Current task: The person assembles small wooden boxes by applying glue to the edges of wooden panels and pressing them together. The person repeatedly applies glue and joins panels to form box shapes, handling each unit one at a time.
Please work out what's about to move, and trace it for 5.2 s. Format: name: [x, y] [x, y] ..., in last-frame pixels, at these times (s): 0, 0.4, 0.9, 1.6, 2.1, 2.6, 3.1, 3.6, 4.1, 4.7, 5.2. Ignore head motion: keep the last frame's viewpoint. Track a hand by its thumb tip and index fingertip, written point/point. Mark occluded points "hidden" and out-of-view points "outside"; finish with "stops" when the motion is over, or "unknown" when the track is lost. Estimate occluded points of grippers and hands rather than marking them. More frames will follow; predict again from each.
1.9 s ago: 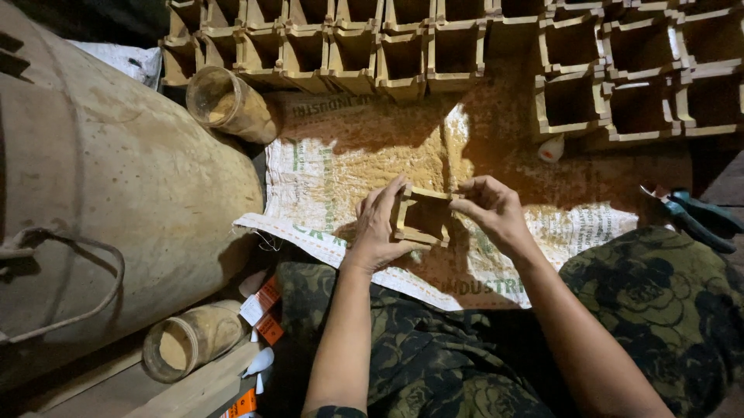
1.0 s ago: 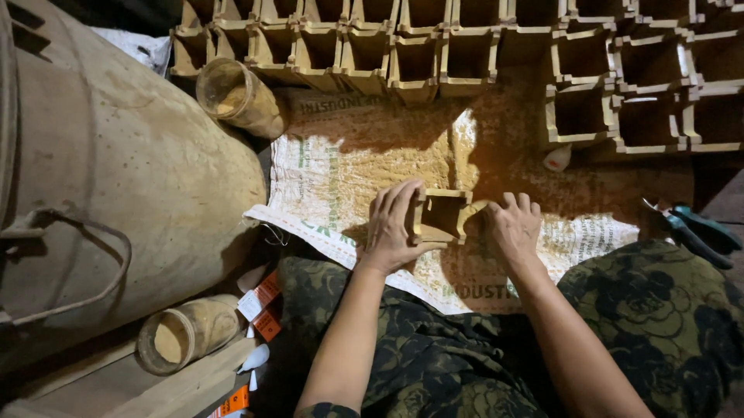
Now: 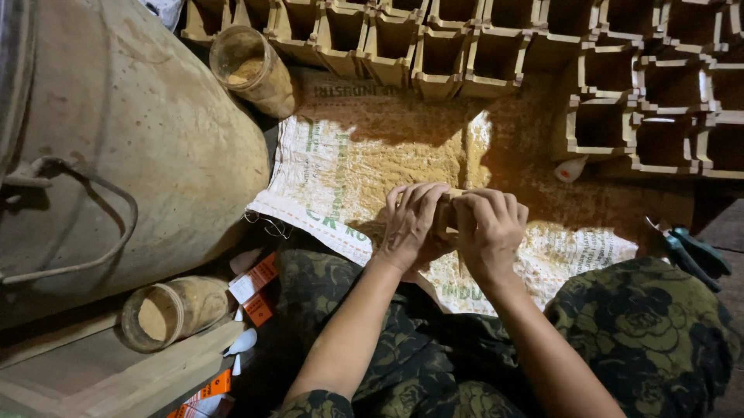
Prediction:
small open wooden box: [451, 215] [455, 217] [453, 210] [458, 213] [452, 211] [450, 211] [455, 210] [453, 210] [453, 210] [442, 199] [443, 200]
left hand: [452, 230]/[450, 187] [449, 232]/[446, 187] [444, 230]/[437, 181] [453, 238]/[443, 181] [457, 231]/[449, 182] [454, 229]/[449, 184] [455, 223]/[447, 182] [457, 235]/[446, 180] [460, 236]/[445, 180] [453, 233]/[423, 167] [451, 235]/[425, 170]
right hand: [460, 200]/[461, 203] [477, 210]/[467, 200] [520, 208]/[517, 203] [520, 223]/[520, 224] [464, 201]/[465, 203] [457, 202]/[448, 199] [464, 212]/[443, 200] [470, 211]/[447, 187] [469, 216]/[445, 187] [505, 229]/[505, 218] [492, 228]/[485, 226]

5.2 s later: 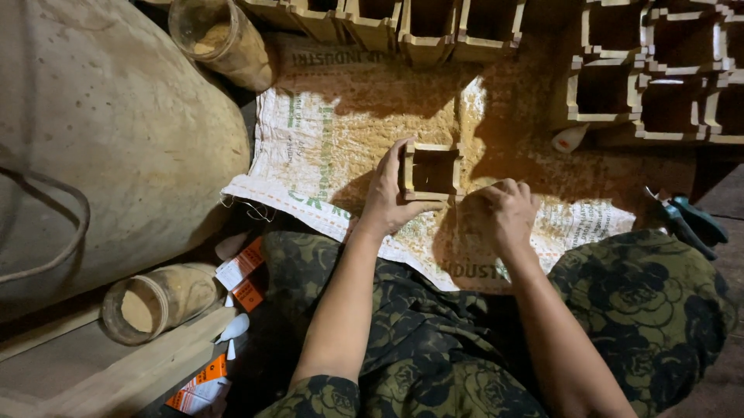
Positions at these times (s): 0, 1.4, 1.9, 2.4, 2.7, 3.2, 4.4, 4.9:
right hand: [484, 199]/[477, 197] [455, 199]/[466, 179] [467, 182]/[472, 174] [479, 196]/[479, 194] [484, 196]/[481, 195] [464, 197]/[466, 196] [462, 186]/[469, 180] [518, 200]/[515, 194]

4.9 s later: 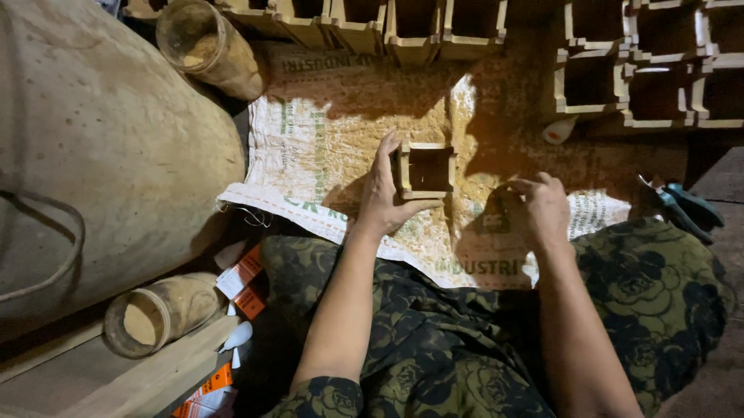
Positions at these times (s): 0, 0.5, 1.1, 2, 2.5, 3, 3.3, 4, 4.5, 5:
left hand: [440, 206]/[396, 135] [449, 213]/[417, 147] [438, 199]/[416, 148] [436, 205]/[414, 145] [433, 198]/[412, 143] [429, 201]/[414, 143] [430, 207]/[409, 145] [436, 210]/[407, 146] [435, 200]/[414, 144] [438, 202]/[413, 141]
right hand: [510, 195]/[507, 190] [505, 179]/[506, 182] [431, 198]/[430, 200] [445, 213]/[425, 206] [447, 211]/[420, 199] [451, 203]/[423, 195] [452, 216]/[432, 217] [513, 194]/[508, 193] [451, 199]/[455, 198] [463, 178]/[468, 169]

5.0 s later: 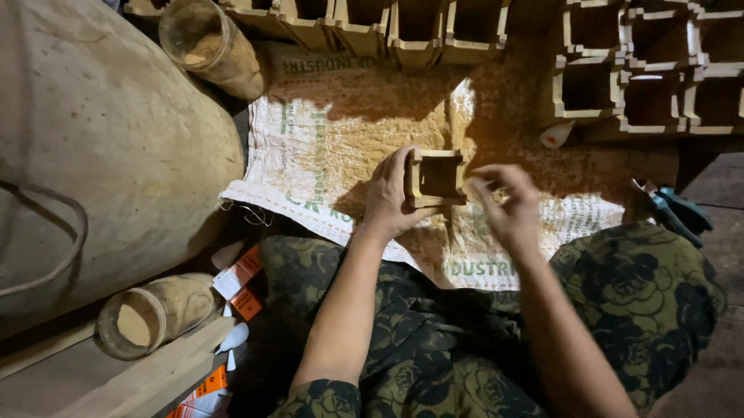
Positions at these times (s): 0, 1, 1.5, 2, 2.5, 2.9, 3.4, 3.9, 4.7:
right hand: [466, 183]/[471, 174] [438, 208]/[442, 207] [425, 206]/[438, 199] [423, 204]/[435, 192] [432, 200]/[445, 183] [498, 199]/[489, 192] [502, 201]/[493, 194] [462, 186]/[461, 190] [429, 201]/[431, 201]

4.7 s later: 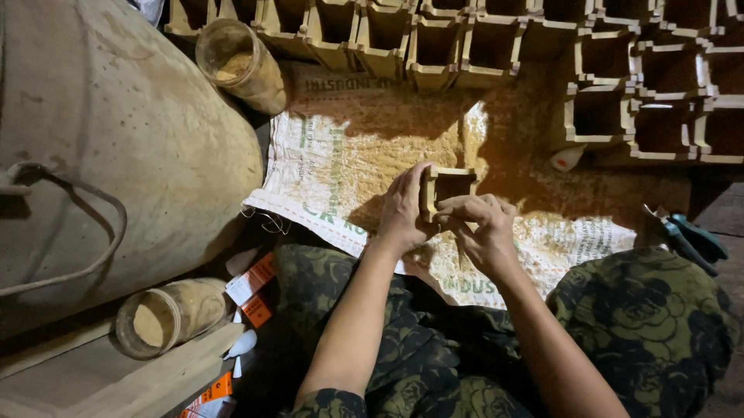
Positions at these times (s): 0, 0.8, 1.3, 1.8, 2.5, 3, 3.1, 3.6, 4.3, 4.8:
small white glue bottle: [566, 159] [566, 159] [566, 159] [520, 208] [505, 184] [529, 162] [539, 170] [512, 198] stops
left hand: [442, 224]/[431, 165] [447, 224]/[426, 164] [457, 234]/[425, 168] [453, 238]/[436, 171] [453, 237]/[439, 164] [458, 234]/[438, 164] [456, 232]/[435, 165] stops
right hand: [442, 215]/[445, 216] [498, 180]/[502, 174] [548, 200]/[560, 199] [506, 219]/[520, 199] [487, 197]/[498, 174] [497, 169]/[501, 164] [520, 181]/[521, 173] [504, 203]/[516, 189] stops

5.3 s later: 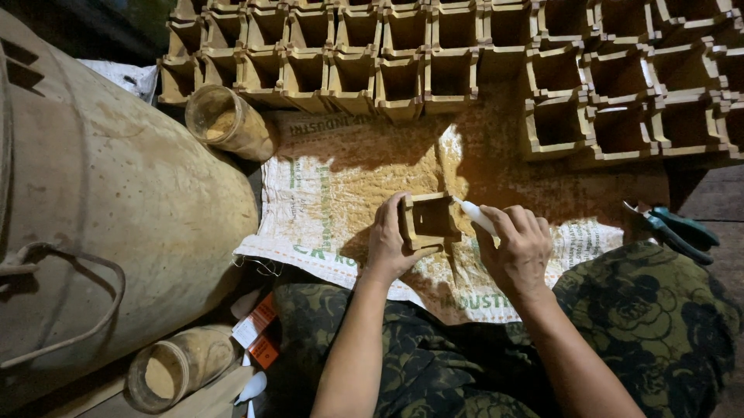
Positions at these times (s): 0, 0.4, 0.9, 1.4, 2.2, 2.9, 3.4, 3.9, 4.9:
small open wooden box: [430, 221] [430, 220] [430, 220] [428, 218] [389, 211] stops
small white glue bottle: [480, 217] [479, 217] [480, 218] [492, 212] [491, 220] [462, 236] [455, 236] [446, 245] [458, 249]
teal-handled cutting pliers: [674, 230] [674, 230] [674, 230] [674, 230] [674, 230] [623, 203] [735, 233] [517, 271] [492, 278]
left hand: [435, 249]/[406, 194] [437, 249]/[407, 194] [437, 249]/[408, 194] [438, 249]/[404, 192] [480, 242]/[474, 200] [461, 231]/[466, 215] [448, 229]/[462, 215] [458, 240]/[462, 231] [472, 250]/[481, 255]
right hand: [481, 220]/[483, 212] [480, 218]/[482, 213] [481, 219]/[482, 213] [491, 217]/[497, 206] [484, 245]/[487, 228] [599, 224]/[619, 190] [726, 202]/[727, 196] [521, 276]/[510, 232] [498, 265]/[485, 238]

